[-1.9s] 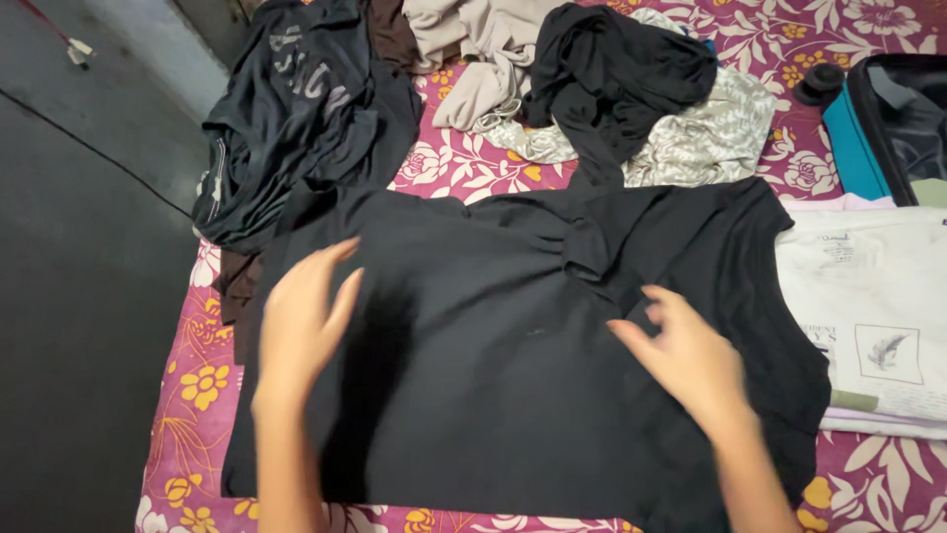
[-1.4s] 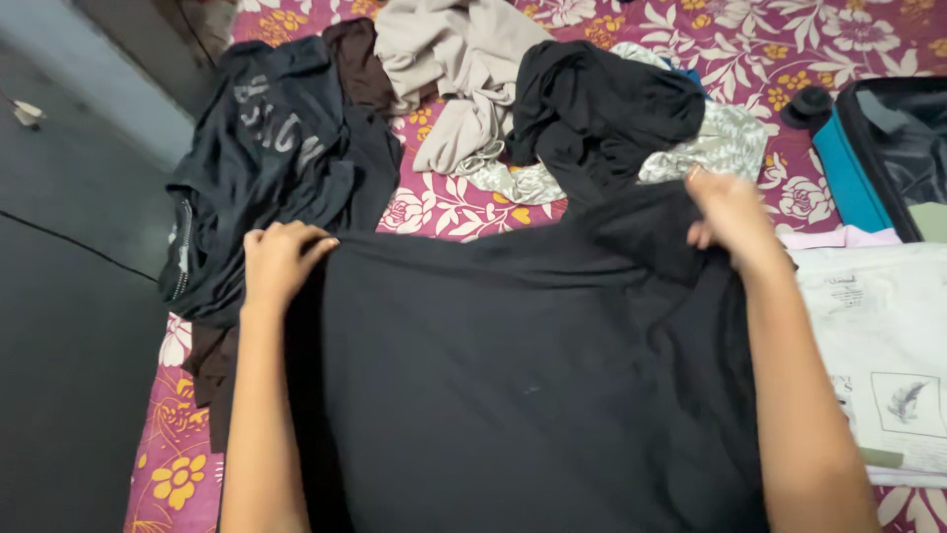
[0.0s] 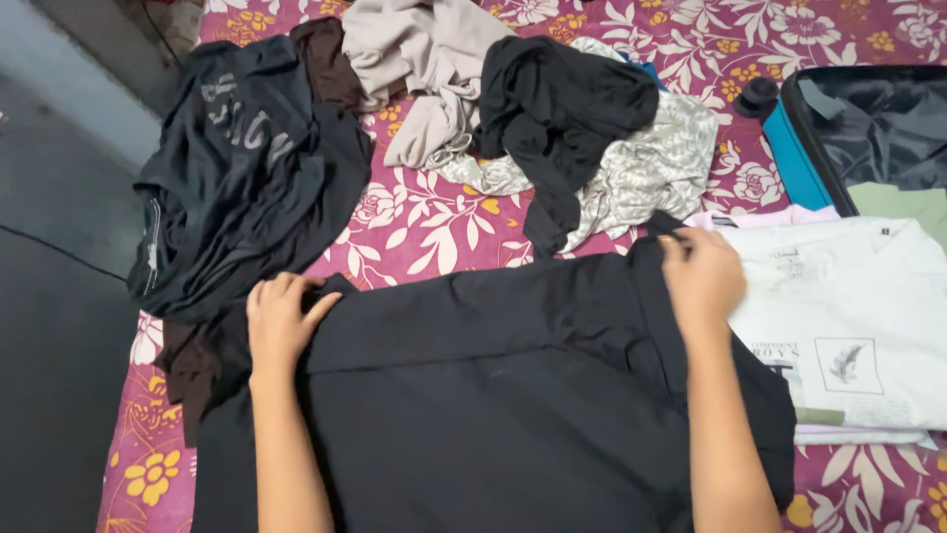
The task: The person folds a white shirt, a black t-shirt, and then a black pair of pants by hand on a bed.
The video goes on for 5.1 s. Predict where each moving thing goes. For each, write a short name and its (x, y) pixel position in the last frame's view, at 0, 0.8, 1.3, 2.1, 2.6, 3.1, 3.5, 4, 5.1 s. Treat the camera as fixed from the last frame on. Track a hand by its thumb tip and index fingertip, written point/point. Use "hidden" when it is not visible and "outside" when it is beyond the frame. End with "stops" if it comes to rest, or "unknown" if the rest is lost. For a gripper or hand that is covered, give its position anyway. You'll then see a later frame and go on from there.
black t-shirt with LET'S GO print: (496, 407) (505, 396) (480, 363) (480, 363) (480, 363) (479, 424) (495, 406) (494, 415) (506, 388)
stack of folded white and lilac shirts: (836, 326) (836, 326) (833, 306) (896, 286) (896, 274) (798, 305) (798, 305) (798, 305) (888, 283)
left hand: (337, 295)/(315, 283) (367, 266)/(353, 249) (871, 354)/(874, 282) outside/(922, 272) outside/(929, 250) (657, 452)/(674, 403) (362, 376)/(331, 340) (255, 324)/(235, 313) (735, 361)/(723, 322)
right hand: (669, 241)/(685, 237) (796, 325)/(807, 317) (914, 401)/(876, 423) outside outside (770, 313)/(827, 289) (624, 360)/(615, 332) (613, 389)/(612, 372) (893, 247)/(918, 212)

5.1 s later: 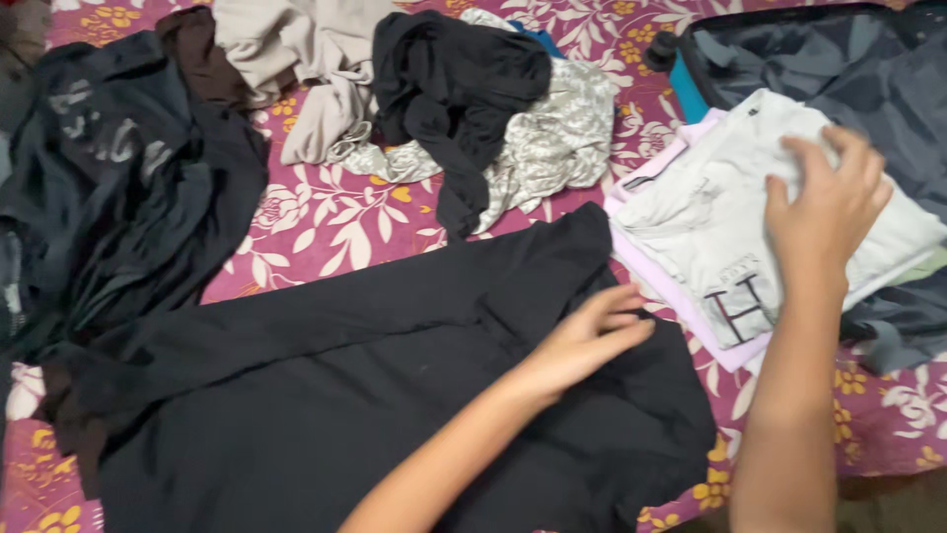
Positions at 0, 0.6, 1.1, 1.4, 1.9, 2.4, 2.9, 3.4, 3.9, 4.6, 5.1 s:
black t-shirt with LET'S GO print: (400, 392) (400, 392) (400, 392) (400, 392) (406, 408) (379, 433) (369, 427) (403, 425) (415, 403) (430, 394) (416, 405)
stack of folded white and lilac shirts: (762, 230) (765, 225) (790, 208) (597, 31) (439, 101) stops
left hand: (637, 322)/(627, 284) (722, 267)/(698, 262) (713, 260)/(660, 212) (496, 55)/(411, 8) (343, 307)/(313, 270) (523, 383)/(515, 346) (502, 384)/(504, 372) (313, 354)/(281, 317) (120, 395)/(63, 415) (192, 340)/(164, 330) (148, 321)/(121, 310)
right hand: (771, 193)/(788, 158) (795, 196)/(796, 186) (826, 209)/(822, 221) (664, 20)/outside (610, 222)/(613, 204) (595, 278)/(605, 265) (608, 382)/(590, 361) (588, 288)/(604, 302) (584, 228)/(604, 232) (600, 213)/(610, 205) (626, 249)/(646, 213)

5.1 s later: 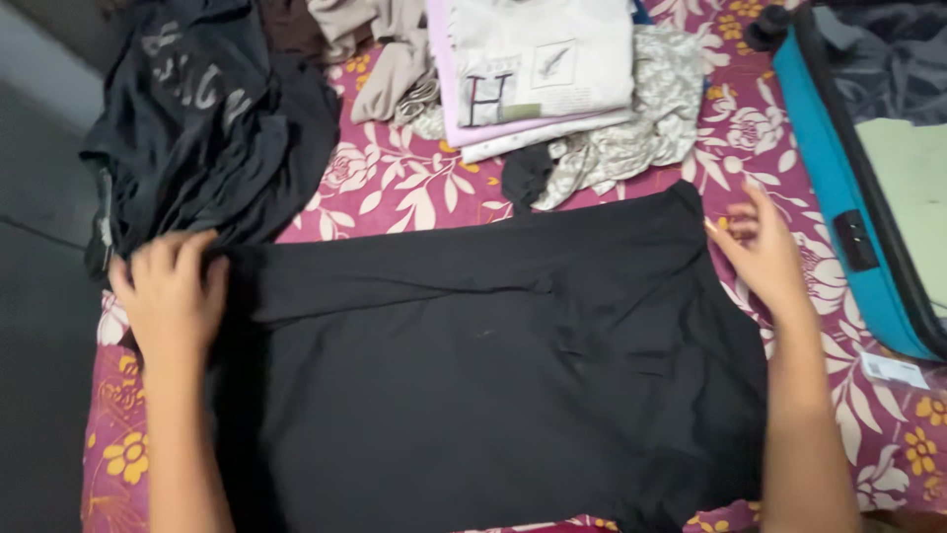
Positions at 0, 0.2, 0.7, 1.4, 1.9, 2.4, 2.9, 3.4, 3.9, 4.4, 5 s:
black t-shirt with LET'S GO print: (473, 370) (469, 373) (459, 371) (440, 328) (443, 325) (436, 333) (441, 320) (485, 327) (486, 325) (513, 320) (538, 317)
left hand: (238, 263)/(217, 251) (373, 433)/(363, 376) (268, 516)/(266, 494) (244, 390)/(212, 373) (230, 369)/(200, 363) (597, 330)/(588, 276) (535, 416)/(515, 336) (334, 400)/(293, 372) (197, 441)/(185, 468) (261, 422)/(173, 430) (383, 406)/(381, 370)
right hand: (710, 234)/(739, 196) (787, 362)/(756, 348) (747, 455)/(742, 425) (668, 397)/(645, 362) (659, 245)/(652, 245) (662, 268)/(674, 268) (707, 330)/(743, 324) (648, 314)/(679, 285) (394, 419)/(384, 378) (256, 299)/(247, 228) (401, 270)/(391, 246)

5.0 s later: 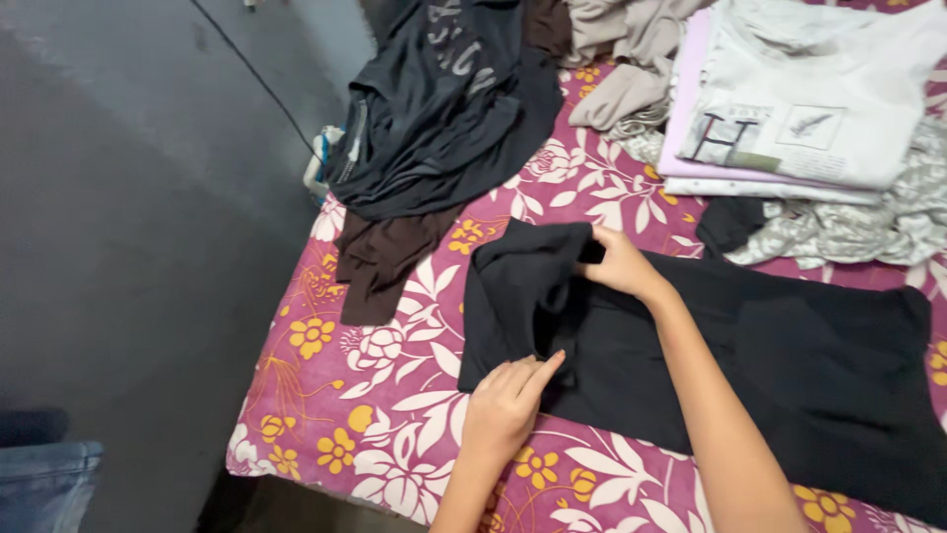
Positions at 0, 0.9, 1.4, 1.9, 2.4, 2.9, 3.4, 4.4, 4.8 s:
left hand: (531, 383)/(549, 350) (510, 369)/(463, 326) (503, 371)/(459, 317) (511, 353)/(499, 354) (544, 392)/(539, 382) (489, 348)/(469, 324) (502, 308)/(478, 305) (513, 249)/(483, 222) (508, 319)/(484, 294)
right hand: (568, 267)/(567, 241) (557, 288)/(538, 251) (603, 261)/(598, 264) (583, 259)/(571, 252) (620, 253)/(596, 248) (519, 295)/(530, 248) (519, 410)/(524, 373) (520, 402)/(546, 316) (516, 323)/(544, 245)

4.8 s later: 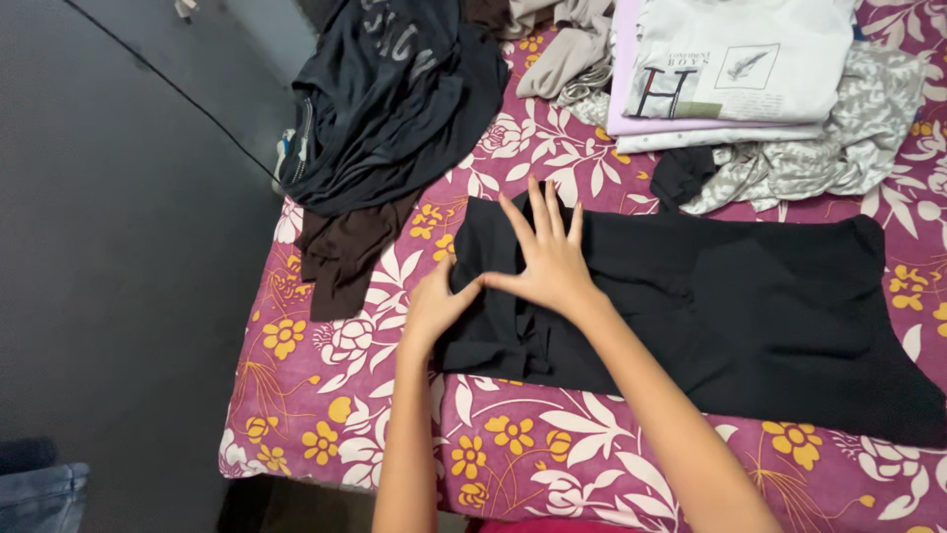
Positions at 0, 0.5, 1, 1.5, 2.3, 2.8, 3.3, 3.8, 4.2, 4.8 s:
black t-shirt with LET'S GO print: (673, 311) (677, 314) (689, 318) (728, 300) (759, 315) (754, 315) (769, 314) (659, 245) (620, 325) (612, 314)
left hand: (480, 284)/(456, 261) (471, 287)/(453, 262) (490, 289)/(480, 241) (780, 400)/(784, 347) (718, 361)/(707, 310) (681, 297)/(626, 244) (701, 276)/(685, 227) (717, 379)/(767, 359) (545, 302)/(520, 279) (545, 243)/(524, 230)
right hand: (486, 285)/(506, 205) (505, 279)/(506, 242) (551, 261)/(547, 247) (760, 279)/(758, 249) (891, 300)/(928, 271) (819, 267)/(862, 231) (783, 296)/(804, 262) (788, 255)/(740, 229) (720, 306)/(740, 253) (724, 259)/(734, 240)

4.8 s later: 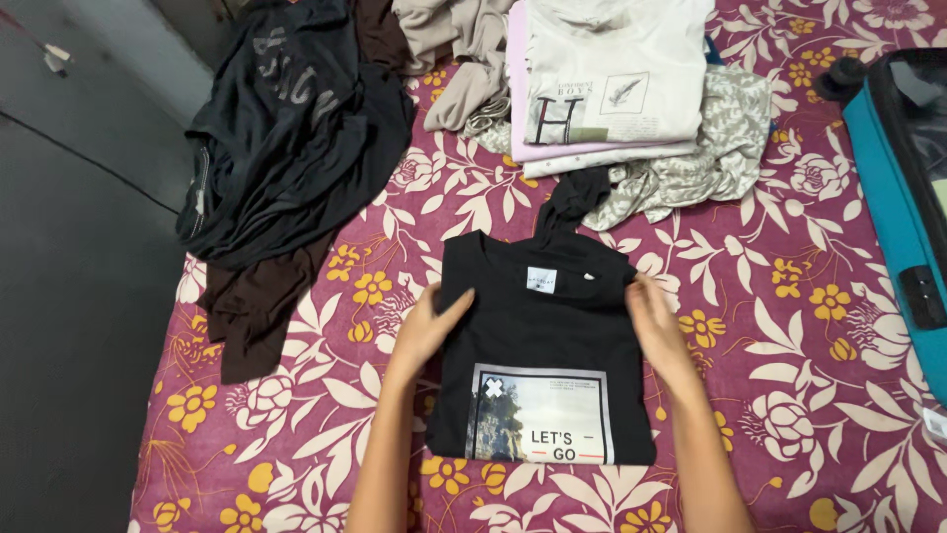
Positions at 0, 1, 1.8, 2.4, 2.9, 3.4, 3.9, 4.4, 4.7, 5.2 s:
black t-shirt with LET'S GO print: (540, 352) (534, 340) (537, 331) (545, 336) (554, 337) (542, 339) (538, 335) (524, 340) (526, 341) (540, 337)
left hand: (466, 293)/(446, 281) (441, 243)/(431, 244) (480, 285)/(452, 254) (507, 323)/(472, 282) (551, 349)/(539, 303) (492, 322)/(460, 284) (472, 316)/(440, 279) (473, 322)/(437, 285) (521, 352)/(508, 302) (480, 319)/(431, 297)
right hand: (629, 286)/(637, 266) (604, 223)/(618, 232) (594, 282)/(617, 246) (591, 326)/(615, 283) (574, 336)/(580, 293) (592, 330)/(605, 287) (590, 325)/(603, 283) (572, 325)/(595, 280) (548, 344)/(559, 299) (606, 316)/(634, 293)

